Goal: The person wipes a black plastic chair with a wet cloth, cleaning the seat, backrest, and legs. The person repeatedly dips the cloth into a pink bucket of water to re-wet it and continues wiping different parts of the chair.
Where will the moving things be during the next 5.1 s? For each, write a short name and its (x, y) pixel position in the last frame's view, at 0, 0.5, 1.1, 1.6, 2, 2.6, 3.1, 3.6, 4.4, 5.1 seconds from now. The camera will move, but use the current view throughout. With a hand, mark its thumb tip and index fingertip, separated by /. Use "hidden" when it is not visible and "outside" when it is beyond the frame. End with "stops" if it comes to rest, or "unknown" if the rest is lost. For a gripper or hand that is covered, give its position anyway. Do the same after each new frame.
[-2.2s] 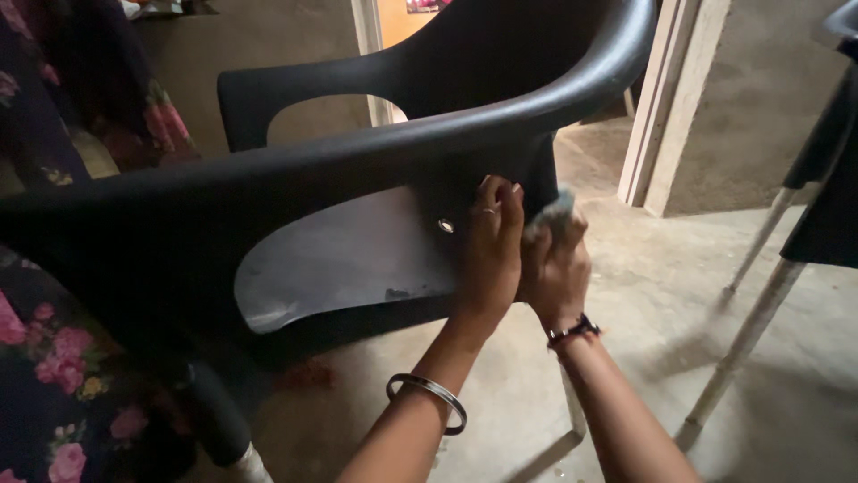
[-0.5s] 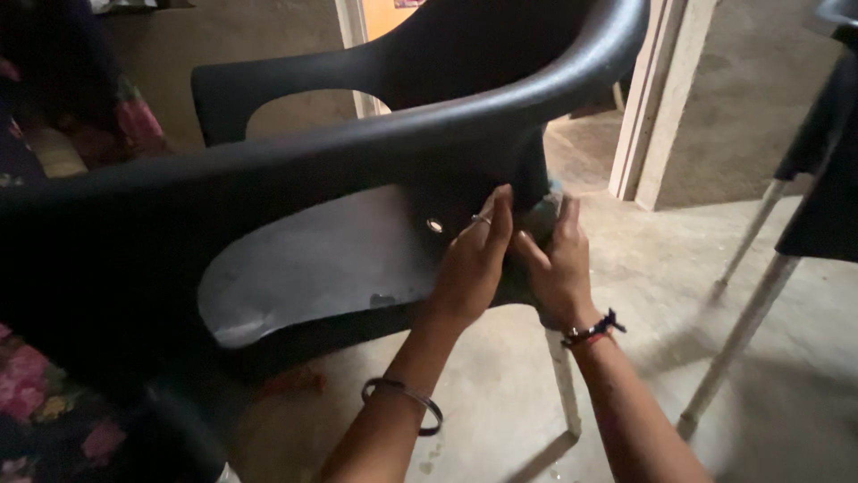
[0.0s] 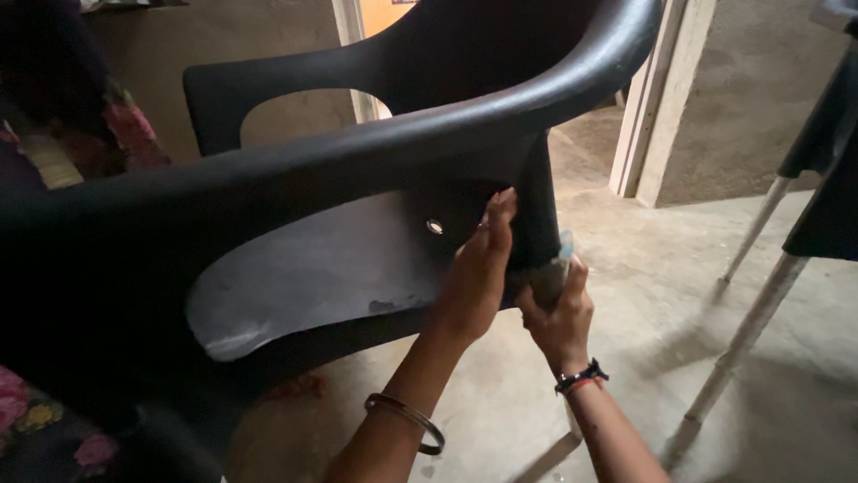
blue-grey cleaning cloth: (552, 271) (550, 312) (482, 334) (429, 329) (391, 325) (608, 226) (561, 325) (566, 340) (596, 390) (555, 380)
black plastic chair: (338, 201) (338, 201) (338, 201) (338, 201) (338, 201) (338, 201) (338, 201) (323, 214) (350, 226) (385, 228)
left hand: (493, 215)/(506, 193) (498, 218)/(505, 201) (494, 224)/(510, 206) (496, 237)/(507, 216) (481, 246)/(480, 229) (480, 253)/(474, 238) (528, 290)/(478, 238) (482, 331)/(469, 281) (508, 350)/(472, 282) (566, 298)/(508, 251)
right hand: (524, 282)/(561, 253) (539, 301)/(560, 279) (453, 347)/(471, 301) (423, 312)/(440, 273) (397, 356)/(401, 325) (601, 243)/(602, 215) (549, 322)/(550, 315) (539, 349)/(550, 333) (606, 379)/(599, 356) (528, 376)/(569, 357)

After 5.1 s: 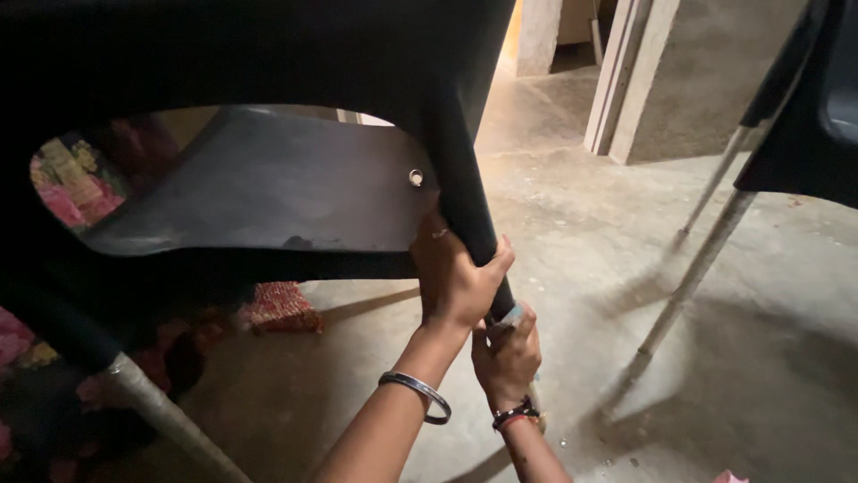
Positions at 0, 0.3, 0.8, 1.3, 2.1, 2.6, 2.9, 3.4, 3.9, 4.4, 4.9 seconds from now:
blue-grey cleaning cloth: (505, 325) (519, 366) (512, 337) (514, 389) (499, 324) (510, 348) (520, 357) (508, 341) (532, 404) (533, 404) (517, 344)
black plastic chair: (288, 134) (287, 136) (285, 147) (296, 167) (292, 159) (293, 158) (291, 152) (302, 161) (314, 159) (313, 154) (308, 160)
left hand: (506, 236)/(451, 191) (509, 240)/(449, 189) (507, 250)/(439, 201) (503, 251)/(434, 203) (504, 252)/(440, 204) (508, 256)/(441, 207) (508, 255)/(438, 207) (510, 254)/(445, 205) (515, 256)/(451, 204) (524, 258)/(455, 208) (518, 261)/(456, 211)
right hand: (481, 322)/(520, 302) (496, 364)/(534, 345) (480, 320)/(525, 302) (487, 391)/(533, 371) (489, 333)/(513, 298) (501, 354)/(503, 319) (494, 355)/(484, 330) (491, 327)/(521, 318) (513, 398)/(531, 392) (509, 390)/(530, 388) (499, 332)/(523, 327)

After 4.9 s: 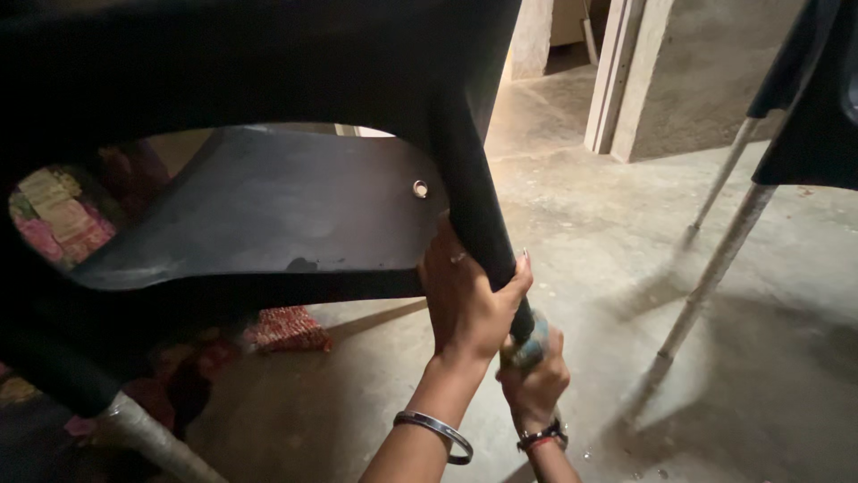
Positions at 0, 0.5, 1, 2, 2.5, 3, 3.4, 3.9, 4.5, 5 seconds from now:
blue-grey cleaning cloth: (528, 345) (552, 422) (518, 352) (545, 409) (498, 324) (463, 244) (452, 102) (467, 234) (482, 102) (490, 94)
black plastic chair: (288, 150) (290, 142) (287, 150) (274, 151) (270, 149) (273, 143) (285, 155) (255, 144) (274, 154) (262, 151)
left hand: (528, 257)/(458, 207) (530, 256)/(464, 204) (527, 258)/(454, 209) (521, 251)/(456, 205) (486, 234)/(459, 212) (412, 216)/(449, 193) (422, 240)/(456, 230) (324, 155)/(374, 159) (317, 137)/(381, 161) (282, 137)/(394, 115)
right hand: (509, 333)/(533, 327) (531, 420)/(545, 412) (497, 341)/(516, 328) (530, 411)/(543, 393) (538, 258)/(488, 277) (474, 214)/(481, 208) (428, 116)/(468, 105) (457, 224)/(495, 181) outside (411, 64)/(446, 27)

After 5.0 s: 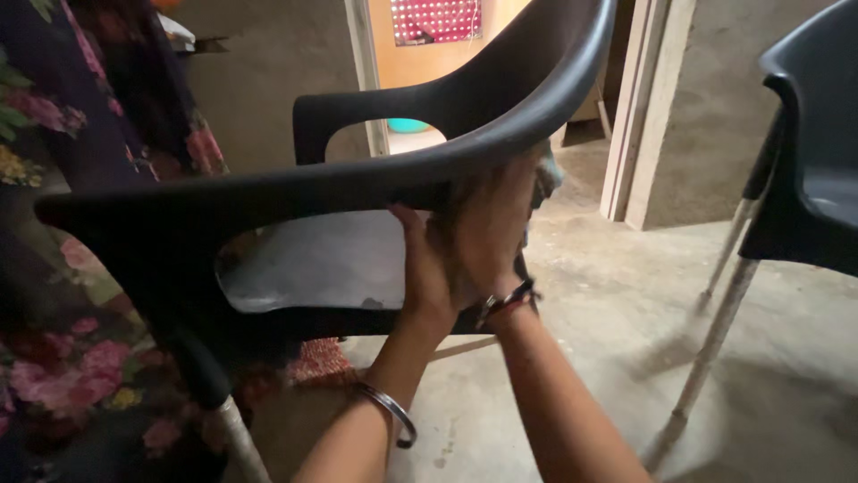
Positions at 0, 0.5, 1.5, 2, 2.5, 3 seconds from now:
blue-grey cleaning cloth: (539, 181) (515, 200) (542, 144) (574, 96) (543, 122) (602, 100)
left hand: (394, 204)/(463, 188) (423, 193)/(458, 230) (375, 149)/(430, 141) (376, 147)/(438, 146) (368, 147)/(424, 135) (384, 150)/(442, 151)
right hand: (487, 161)/(509, 135) (549, 162)/(548, 133) (428, 123)/(426, 121) (581, 48)/(554, 61) (394, 116)/(446, 162) (562, 63)/(567, 72)

